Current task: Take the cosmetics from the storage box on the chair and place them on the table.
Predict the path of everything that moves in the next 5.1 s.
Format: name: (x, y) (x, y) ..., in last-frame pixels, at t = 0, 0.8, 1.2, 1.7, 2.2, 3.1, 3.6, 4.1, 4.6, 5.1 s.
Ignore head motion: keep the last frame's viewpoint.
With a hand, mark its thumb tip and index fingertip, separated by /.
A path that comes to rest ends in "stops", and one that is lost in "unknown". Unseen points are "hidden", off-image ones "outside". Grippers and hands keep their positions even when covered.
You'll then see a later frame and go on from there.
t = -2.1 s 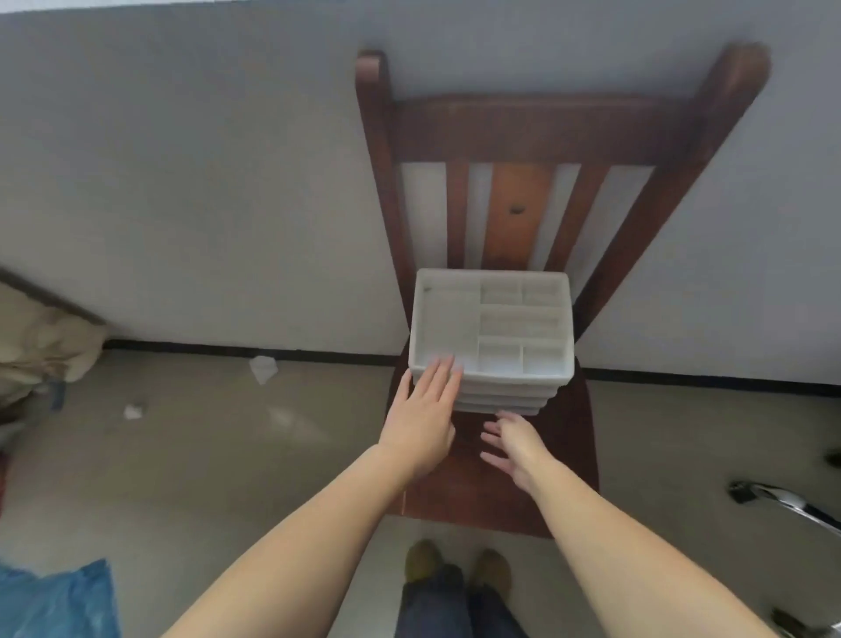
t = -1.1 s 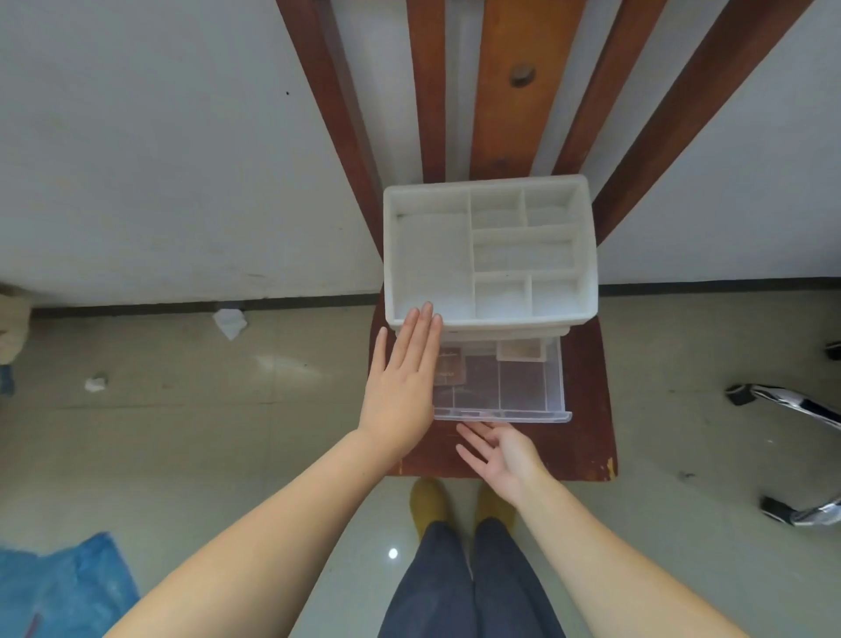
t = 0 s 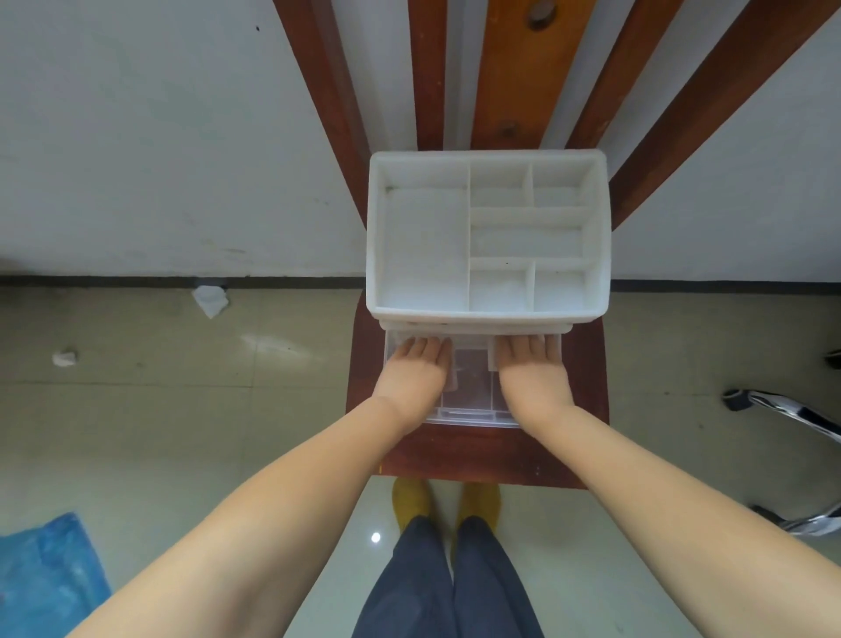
clear plastic drawer: (472, 380) (472, 380) (469, 369) (471, 341) hidden hidden hidden hidden hidden hidden
mauve eyeshadow palette: (444, 368) (442, 474) (435, 453) (440, 392) (198, 457) hidden hidden hidden hidden hidden
pale clear-lidded palette: (499, 353) (495, 406) (506, 453) (500, 384) (295, 428) hidden hidden hidden hidden hidden
left hand: (427, 373)/(447, 328) (441, 491)/(443, 433) (428, 465)/(434, 409) (429, 410)/(432, 364) (208, 477)/(188, 394) unknown
right hand: (520, 368)/(503, 316) (479, 432)/(485, 356) (492, 466)/(494, 390) (487, 401)/(496, 335) (352, 472)/(297, 352) unknown

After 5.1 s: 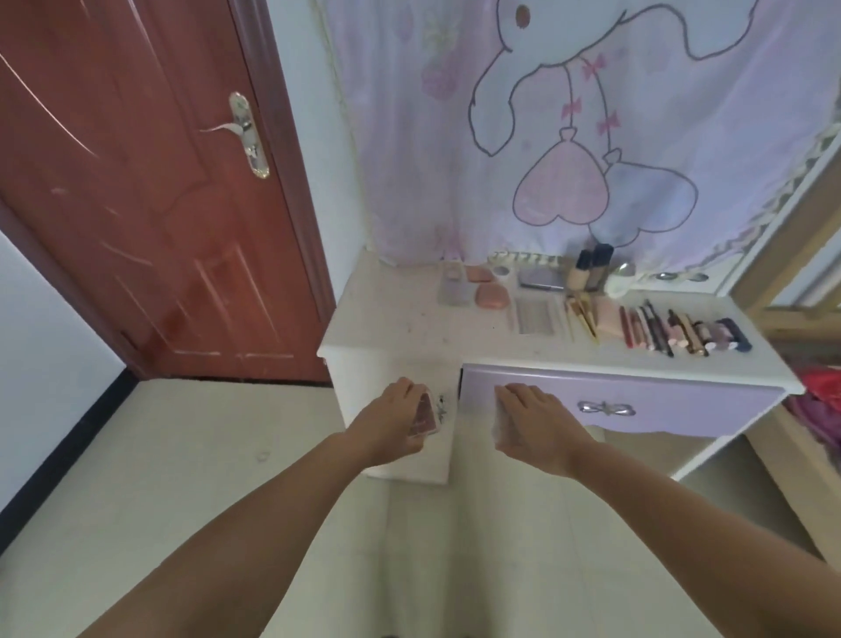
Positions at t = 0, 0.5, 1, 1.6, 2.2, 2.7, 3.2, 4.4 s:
mauve eyeshadow palette: (424, 414) (443, 294) (449, 295) (449, 294) hidden hidden hidden hidden
pale clear-lidded palette: (503, 418) (472, 303) (474, 307) (482, 295) hidden hidden hidden hidden
left hand: (425, 435)/(426, 389) (444, 333)/(450, 305) (448, 336)/(458, 314) (629, 265)/(645, 254) outside unknown
right hand: (494, 443)/(495, 387) (471, 330)/(472, 308) (471, 339)/(474, 313) (677, 297)/(706, 290) unknown

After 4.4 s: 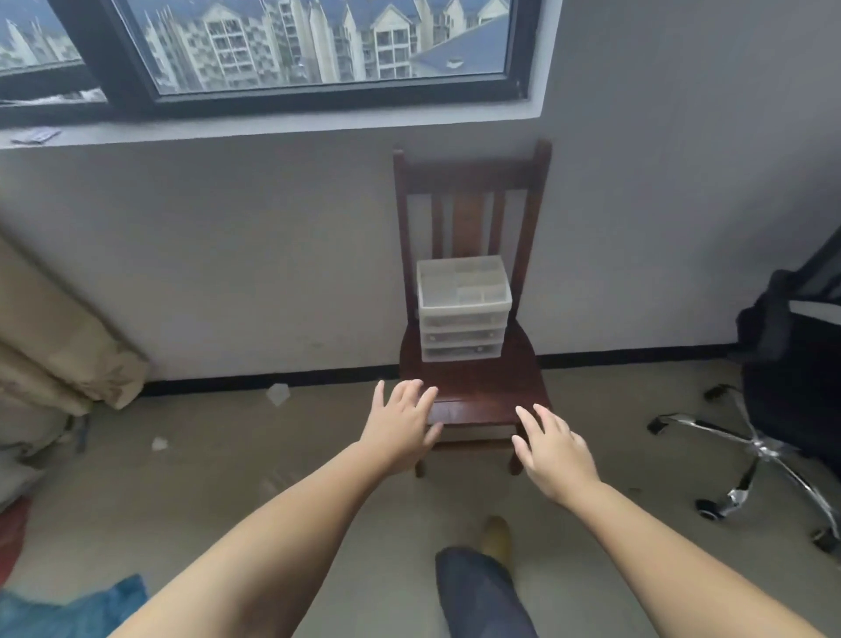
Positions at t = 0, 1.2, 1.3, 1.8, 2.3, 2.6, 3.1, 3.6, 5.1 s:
clear plastic drawer: (463, 351) (466, 334) (465, 334) (465, 320) (465, 320) (465, 320) (464, 333) (462, 319) hidden
peach four-pan palette: hidden hidden (448, 314) (448, 314) (452, 357) (455, 356) (453, 385) (453, 357) outside
black nine-pan eyeshadow palette: hidden hidden hidden (474, 331) (471, 347) (472, 340) (483, 371) (480, 345) outside
left hand: (440, 418)/(433, 381) (433, 326)/(441, 302) (433, 327)/(441, 300) (449, 352)/(466, 331) (440, 377)/(450, 349) (455, 376)/(450, 349) (456, 405)/(447, 386) (457, 372)/(446, 347) outside
right hand: (516, 432)/(520, 402) (468, 367)/(460, 359) (469, 378)/(461, 368) (475, 376)/(465, 383) (478, 371)/(467, 346) (472, 366)/(471, 344) (481, 394)/(484, 383) (477, 366)/(476, 344) outside

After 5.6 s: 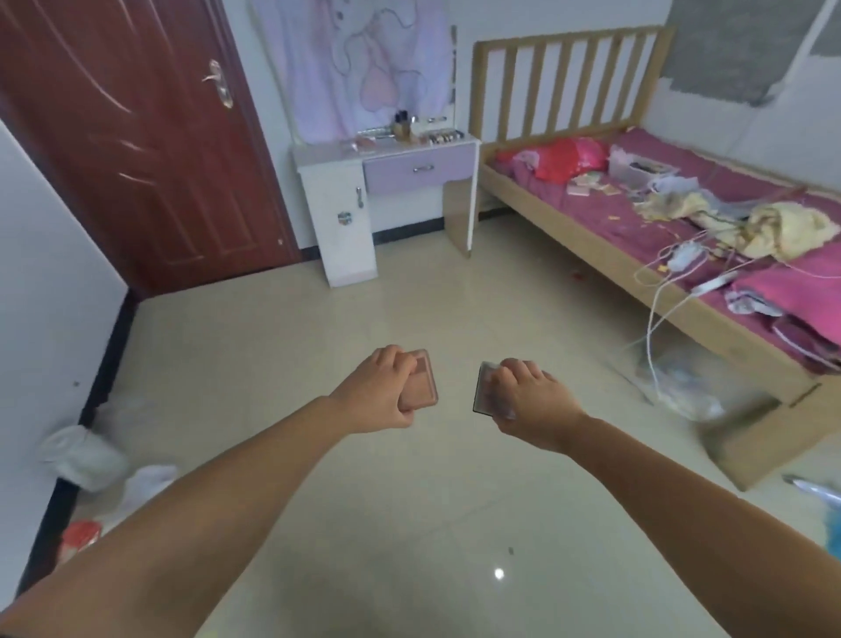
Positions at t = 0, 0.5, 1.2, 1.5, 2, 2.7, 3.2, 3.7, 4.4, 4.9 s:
peach four-pan palette: (418, 381) (365, 263) (312, 176) (317, 161) (315, 149) (312, 158) (307, 158) (302, 130) (303, 143) (301, 151)
black nine-pan eyeshadow palette: (491, 391) (410, 261) (344, 167) (343, 156) (331, 141) (326, 150) stops
left hand: (409, 410)/(405, 372) (365, 279)/(359, 261) (312, 186)/(309, 175) (316, 169)/(314, 161) (315, 154)/(313, 147) (311, 160)/(313, 155) (297, 157)/(298, 160) (295, 126)/(308, 131) (296, 142)/(302, 143) (292, 151)/(298, 153)
right hand: (498, 414)/(499, 380) (416, 278)/(412, 259) (348, 180)/(347, 170) (347, 165)/(345, 156) (334, 148)/(333, 143) (327, 155)/(326, 152) (310, 159)/(305, 156) (301, 126)/(301, 128) (307, 133)/(305, 133) (305, 140)/(303, 142)

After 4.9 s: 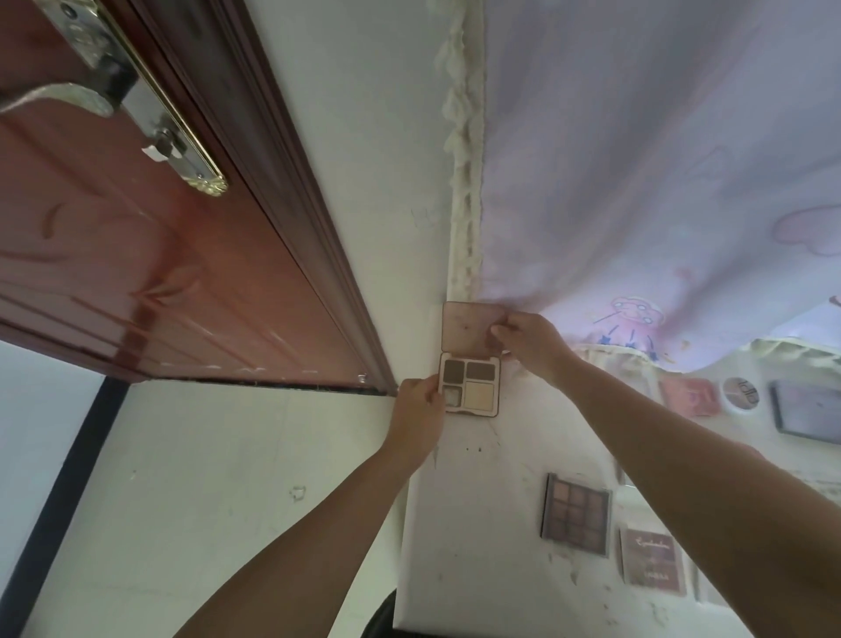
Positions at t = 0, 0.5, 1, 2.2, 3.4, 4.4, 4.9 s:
black nine-pan eyeshadow palette: (576, 514) (576, 514) (562, 504) (549, 408) (535, 390) stops
small clear square compact: (633, 389) (633, 389) (633, 389) (633, 389) (627, 393) (613, 389) (633, 379)
left hand: (431, 393)/(455, 388) (444, 431)/(463, 434) (533, 481)/(549, 495) (527, 427)/(544, 433) (604, 395)/(622, 408) (596, 381)/(618, 386) (612, 373)/(629, 386)
right hand: (497, 330)/(488, 338) (546, 418)/(538, 405) (572, 540)/(564, 488) (564, 335)/(554, 345) (624, 402)/(622, 378) (610, 394)/(605, 381) (616, 394)/(594, 349)

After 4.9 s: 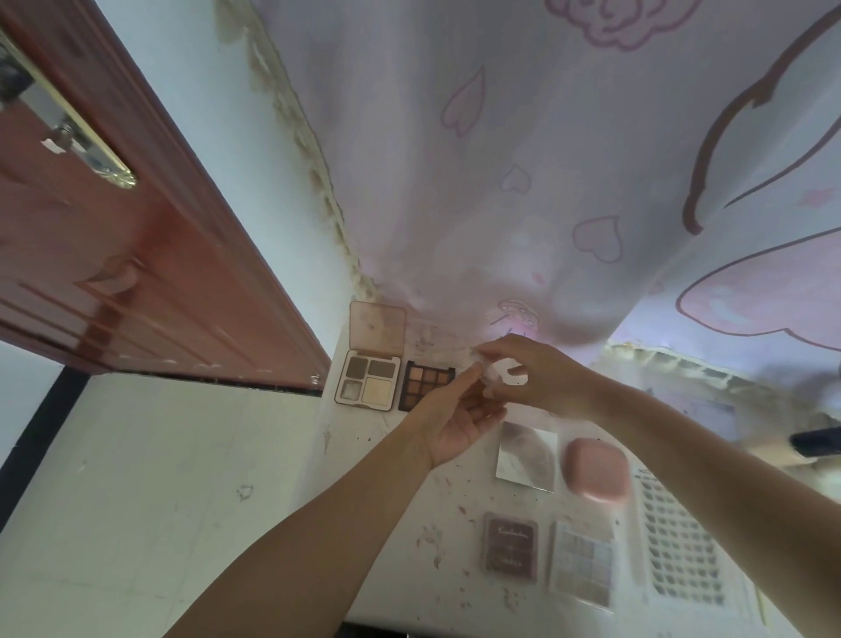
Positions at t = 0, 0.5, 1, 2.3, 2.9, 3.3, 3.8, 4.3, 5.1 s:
small clear square compact: (501, 376) (495, 380) (485, 404) (474, 386) stops
silver mirrored powder compact: (526, 456) (526, 456) (526, 456) (460, 459) (330, 464) (328, 458) (319, 498) (323, 467) (335, 462)
beige powder puff: hidden hidden hidden hidden hidden hidden (344, 506) (346, 468) (354, 461)
left hand: (483, 369)/(497, 382) (478, 383)/(490, 387) (473, 397)/(489, 413) (447, 438)/(473, 467) (319, 438)/(362, 449) (319, 425)/(365, 428) (313, 466)/(359, 487) (305, 479)/(325, 474) (328, 477)/(318, 428)
right hand: (482, 388)/(470, 347) (483, 392)/(478, 356) (488, 360)/(488, 368) (442, 472)/(453, 445) (305, 505)/(315, 452) (291, 479)/(307, 427) (346, 420)/(344, 437) (327, 388)/(339, 409) (367, 463)/(375, 453)

